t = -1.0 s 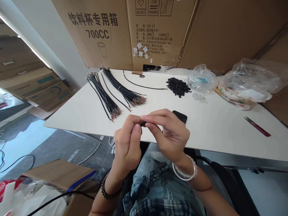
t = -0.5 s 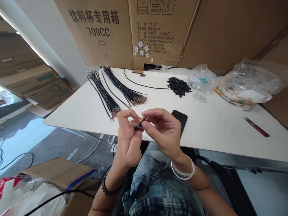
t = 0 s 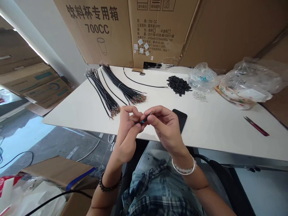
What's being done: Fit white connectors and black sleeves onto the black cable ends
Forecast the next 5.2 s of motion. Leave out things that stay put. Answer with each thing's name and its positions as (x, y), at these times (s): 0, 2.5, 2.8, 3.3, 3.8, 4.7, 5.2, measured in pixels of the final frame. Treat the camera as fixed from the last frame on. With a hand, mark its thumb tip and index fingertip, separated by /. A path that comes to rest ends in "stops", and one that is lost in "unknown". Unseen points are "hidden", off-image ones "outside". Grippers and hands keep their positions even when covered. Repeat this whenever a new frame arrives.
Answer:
black cable with stripped ends: (143, 121) outside outside outside outside outside (92, 215)
red-handled snips: (257, 127) (182, 124) (2, 188) (24, 170) (45, 166) (60, 167) (72, 153)
right hand: (146, 119)/(146, 115) (169, 129)/(168, 127) (56, 166)/(64, 162) (42, 167)/(53, 159) (48, 169)/(58, 164) (62, 170)/(72, 162) (75, 157)/(82, 153)

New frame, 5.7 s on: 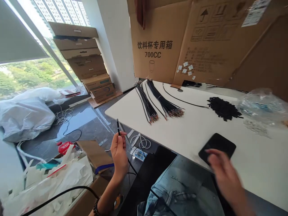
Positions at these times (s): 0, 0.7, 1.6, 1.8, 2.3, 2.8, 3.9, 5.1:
black cable with stripped ends: (136, 173) (211, 172) (217, 183) (211, 180) (202, 180) (204, 180) (203, 180) (209, 178)
red-handled snips: (210, 150) outside outside stops
left hand: (121, 133)/(125, 134) (210, 126)/(209, 120) (224, 144)/(225, 151) (222, 143)/(222, 149) (217, 142)/(219, 145) (217, 141)/(218, 147) (215, 141)/(217, 147) (208, 138)/(201, 145)
right hand: (210, 155)/(207, 153) outside (260, 140)/(241, 143) (257, 137)/(234, 140) (240, 135)/(220, 136) (238, 134)/(230, 127) (232, 132)/(224, 135) (211, 140)/(206, 136)

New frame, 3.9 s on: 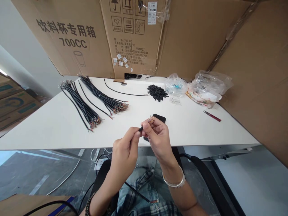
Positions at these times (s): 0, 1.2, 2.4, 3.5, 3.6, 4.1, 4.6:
black cable with stripped ends: (126, 184) (132, 176) (130, 170) (124, 171) (124, 173) (127, 172) (129, 158)
small black sleeve: hidden hidden hidden hidden (157, 102) (146, 119) (135, 125)
left hand: (138, 134)/(142, 137) (133, 134)/(129, 143) (126, 125)/(126, 126) (121, 123)/(122, 124) (121, 124)/(123, 123) (111, 122)/(123, 132) (96, 125)/(112, 134)
right hand: (142, 123)/(141, 126) (127, 138)/(130, 133) (158, 98)/(158, 100) unknown

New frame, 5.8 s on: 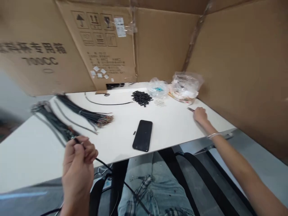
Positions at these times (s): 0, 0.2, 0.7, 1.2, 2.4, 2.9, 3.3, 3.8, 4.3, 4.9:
black cable with stripped ends: (118, 176) (99, 203) outside outside outside outside outside (51, 194) (112, 146) (106, 160)
red-handled snips: (193, 110) (177, 125) outside outside hidden hidden outside hidden hidden hidden
left hand: (88, 140)/(86, 141) (59, 167)/(66, 168) outside outside outside unknown

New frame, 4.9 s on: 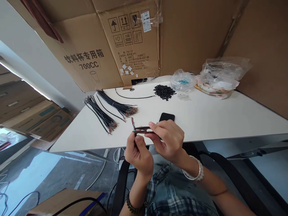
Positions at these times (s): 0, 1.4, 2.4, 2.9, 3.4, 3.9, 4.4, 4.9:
black cable with stripped ends: (135, 134) outside outside outside outside outside outside outside
red-handled snips: (145, 130) (37, 211) (51, 199) (49, 197) (54, 199) (58, 198) (59, 199) (59, 202)
left hand: (137, 135)/(139, 132) outside (41, 211)/(54, 205) (47, 209)/(54, 201) (49, 209)/(59, 203) (50, 209)/(53, 204) (49, 213)/(49, 212) outside
right hand: (148, 133)/(148, 126) (36, 214)/(40, 208) (53, 198)/(53, 196) (53, 194)/(54, 190) (57, 199)/(57, 195) (60, 197)/(63, 194) (59, 201)/(61, 198) (57, 205)/(61, 200)

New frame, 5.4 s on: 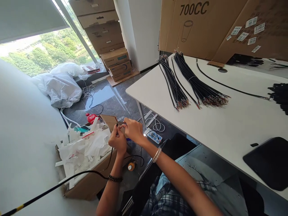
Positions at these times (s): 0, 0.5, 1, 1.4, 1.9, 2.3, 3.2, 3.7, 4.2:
black cable with stripped ends: (111, 156) (112, 150) (119, 128) (120, 128) (122, 133) (138, 149) (123, 126) (123, 126) (141, 156)
red-handled snips: (122, 124) (128, 119) (127, 121) (128, 121) (133, 119) (142, 120) (131, 123) (130, 122) (144, 117)
left hand: (118, 125)/(116, 125) (117, 122)/(116, 120) (122, 124)/(123, 124) (122, 125)/(122, 122) (124, 127)/(125, 125) (117, 126)/(124, 125) (123, 127)/(129, 133) (123, 127)/(128, 128) (128, 117)/(133, 120)
right hand: (123, 125)/(124, 124) (127, 121)/(129, 119) (127, 123)/(127, 120) (129, 122)/(129, 121) (131, 122)/(131, 121) (138, 122)/(139, 120) (131, 125)/(131, 122) (130, 124)/(131, 123) (141, 120)/(143, 119)

